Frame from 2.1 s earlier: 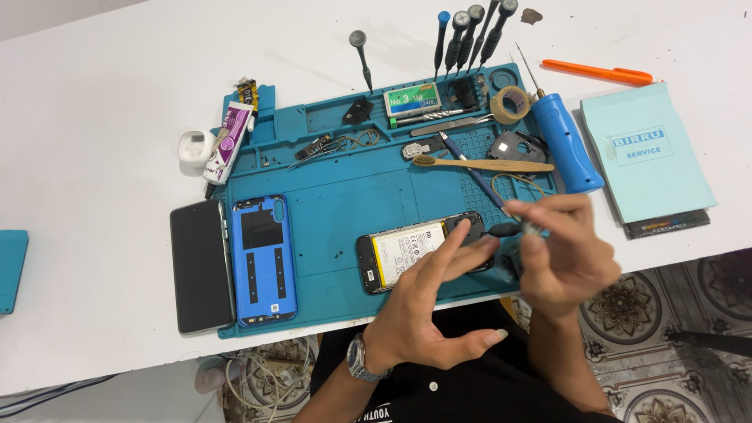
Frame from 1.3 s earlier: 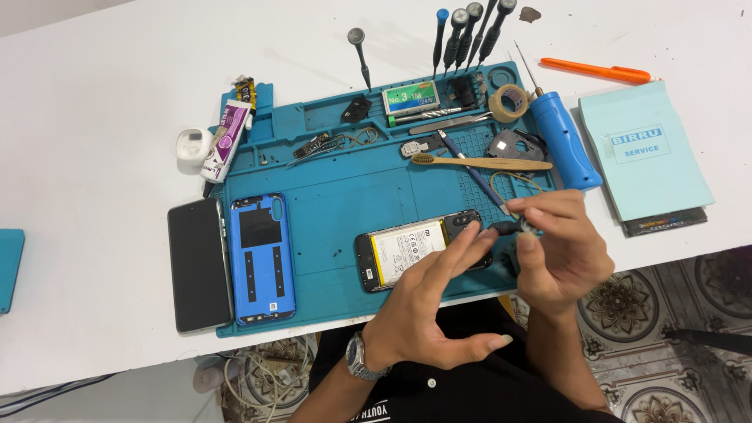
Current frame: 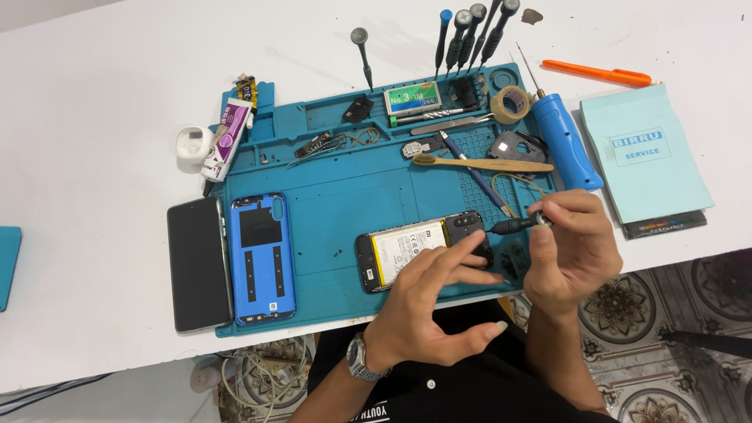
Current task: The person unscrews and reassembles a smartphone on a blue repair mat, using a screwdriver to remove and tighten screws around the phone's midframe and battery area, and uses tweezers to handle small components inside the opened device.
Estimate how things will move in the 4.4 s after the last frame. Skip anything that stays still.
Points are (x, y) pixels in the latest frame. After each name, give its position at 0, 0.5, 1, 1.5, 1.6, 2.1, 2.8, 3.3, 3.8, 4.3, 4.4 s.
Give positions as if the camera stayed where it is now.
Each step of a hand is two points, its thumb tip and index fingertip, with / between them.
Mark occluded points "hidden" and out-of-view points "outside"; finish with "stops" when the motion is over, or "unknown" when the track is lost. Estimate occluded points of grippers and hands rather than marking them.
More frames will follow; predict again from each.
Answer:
black precision screwdriver with silver cap: (512, 226) (518, 209) (527, 245) (544, 235) (540, 230) (509, 244) (519, 239) (508, 247) (506, 247) (514, 250) (513, 249)
left hand: (498, 331)/(476, 239) (511, 330)/(502, 305) (490, 284)/(476, 252) (438, 272)/(428, 268) (394, 262)/(379, 262) (350, 241)/(340, 234) (323, 227)/(331, 217) (364, 247)/(354, 228) (360, 249)/(356, 229) (382, 250)/(364, 224) (394, 257)/(371, 225)
right hand: (537, 223)/(549, 208) (510, 206)/(547, 181) (553, 230)/(577, 217) (583, 210)/(601, 206) (571, 207)/(588, 204) (523, 223)/(540, 212) (537, 214)/(555, 207) (519, 223)/(537, 215) (509, 228)/(529, 218) (492, 241)/(524, 230) (491, 237)/(525, 227)

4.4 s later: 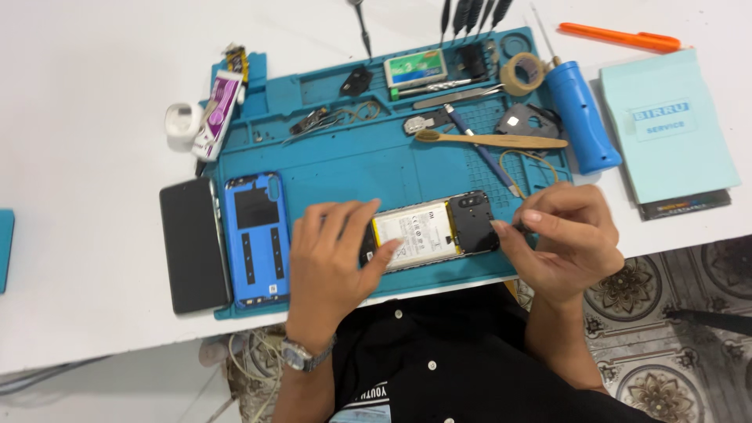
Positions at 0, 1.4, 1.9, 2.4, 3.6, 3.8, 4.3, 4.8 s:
black precision screwdriver with silver cap: (519, 230) (544, 237) (535, 239) (540, 233) (551, 240) (551, 237) (552, 238) (558, 231)
left hand: (395, 238)/(371, 205) (490, 250)/(473, 212) (483, 251)/(466, 215) (484, 254)/(468, 215) (487, 254)/(473, 214) stops
right hand: (496, 218)/(532, 208) (533, 228)/(579, 215) (532, 232)/(569, 221) (518, 232)/(577, 212) (543, 236)/(595, 219) (543, 234)/(604, 233) (551, 243)/(608, 234) (563, 232)/(617, 214)

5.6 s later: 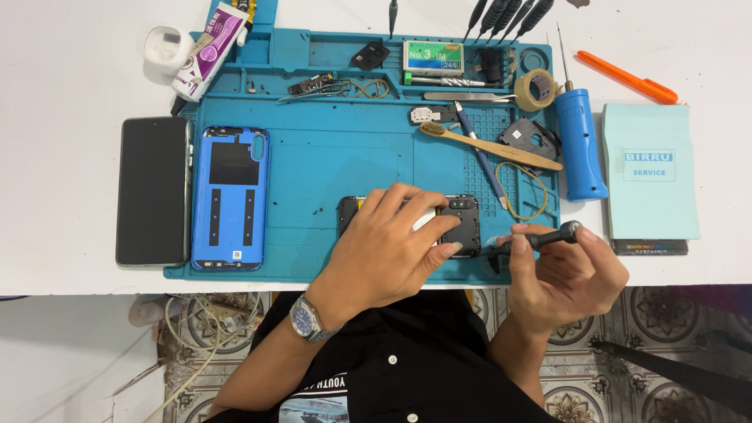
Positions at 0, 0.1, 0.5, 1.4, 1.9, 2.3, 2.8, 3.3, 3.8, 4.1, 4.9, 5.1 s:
black precision screwdriver with silver cap: (536, 240) (535, 239) (516, 256) (495, 252) (465, 253) (472, 258) (471, 249) (467, 253) (466, 254) (461, 255) (470, 251) (487, 254)
left hand: (458, 251)/(450, 220) (459, 251)/(450, 220) (458, 266)/(455, 245) (329, 207)/(322, 199) (411, 234)/(424, 200) (470, 273)/(467, 227) (435, 272)/(436, 242) (445, 286)/(439, 242) (463, 300)/(447, 246) (454, 287)/(428, 261) (423, 283)/(416, 280) (426, 281)/(422, 274)
right hand: (524, 232)/(582, 234) (522, 233)/(579, 233) (509, 256)/(579, 257) (480, 252)/(541, 248) (451, 255)/(484, 250) (455, 266)/(498, 253) (448, 249)/(494, 249) (440, 279)/(489, 254) (436, 282)/(487, 259) (423, 275)/(477, 260) (457, 255)/(500, 245) (483, 256)/(537, 257)

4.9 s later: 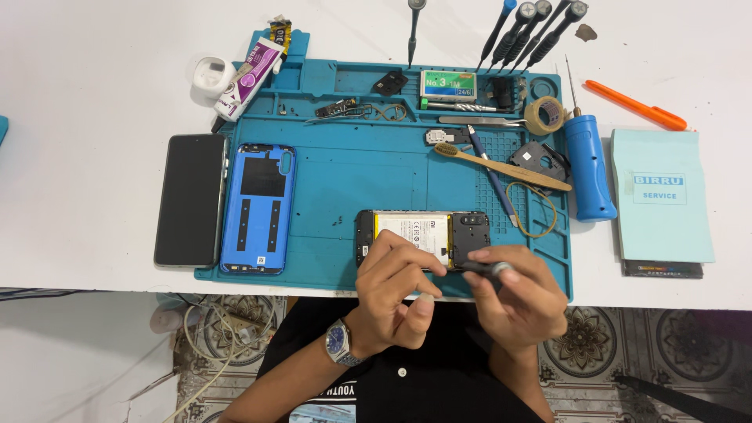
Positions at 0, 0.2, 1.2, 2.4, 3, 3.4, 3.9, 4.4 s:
black precision screwdriver with silver cap: (482, 268) (499, 272) (498, 236) (451, 209) (449, 197) (454, 197) (455, 211) (473, 206)
left hand: (434, 296)/(428, 295) (438, 294)/(434, 289) (331, 216)/(338, 197) (455, 245)/(446, 188) (447, 239)/(438, 185) (447, 240)/(441, 189) (430, 249)/(436, 180) (414, 248)/(429, 186)
right hand: (469, 272)/(511, 262) (495, 274)/(548, 276) (496, 242)/(542, 245) (439, 223)/(467, 196) (442, 217)/(460, 178) (444, 220)/(473, 177) (453, 219)/(467, 195) (464, 215)/(495, 190)

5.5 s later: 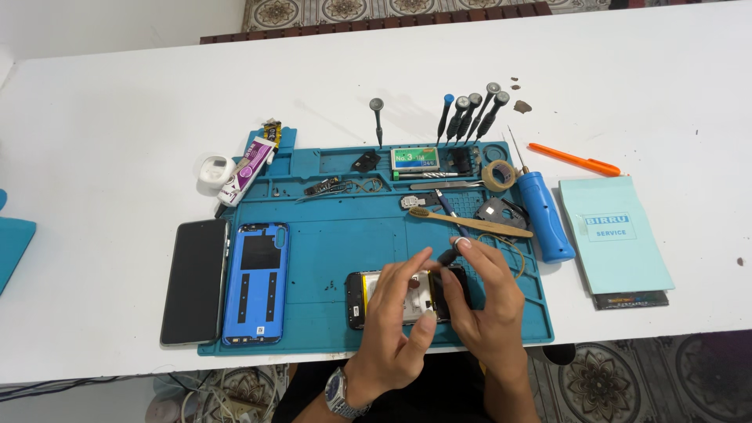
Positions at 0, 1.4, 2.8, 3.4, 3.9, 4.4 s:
black precision screwdriver with silver cap: (449, 255) (449, 261) (457, 275) (447, 288) (454, 271) (456, 268)
left hand: (434, 314)/(426, 248) (420, 305)/(415, 240) (454, 322)/(448, 258) (458, 328)/(451, 259) (438, 311)/(433, 258) (434, 302)/(421, 246)
right hand: (446, 272)/(462, 243) (462, 293)/(460, 246) (461, 278)/(471, 259) (445, 291)/(460, 281) (461, 276)/(473, 268) (465, 268)/(475, 261)

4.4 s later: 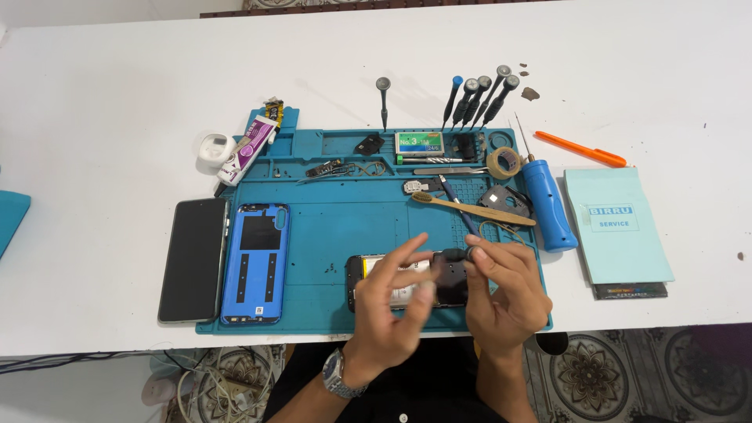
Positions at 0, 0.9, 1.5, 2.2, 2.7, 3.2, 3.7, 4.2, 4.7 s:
black precision screwdriver with silver cap: (456, 255) (455, 256) (480, 278) (495, 254) (472, 254) (474, 251) (497, 271) (524, 271) (512, 264)
left hand: (433, 287)/(422, 232) (428, 276)/(427, 242) (456, 289)/(455, 268) (426, 269)/(432, 254) (414, 274)/(418, 249) (416, 274)/(423, 251) (448, 277)/(445, 264) (371, 268)/(362, 256) (337, 264)/(336, 248)
right hand: (465, 255)/(476, 249) (461, 259)/(472, 254) (519, 286)/(530, 278) (534, 262)/(548, 265) (506, 252)/(519, 250) (508, 253)/(521, 250) (551, 275)/(560, 280) (567, 271)/(575, 274) (527, 246)/(552, 237)

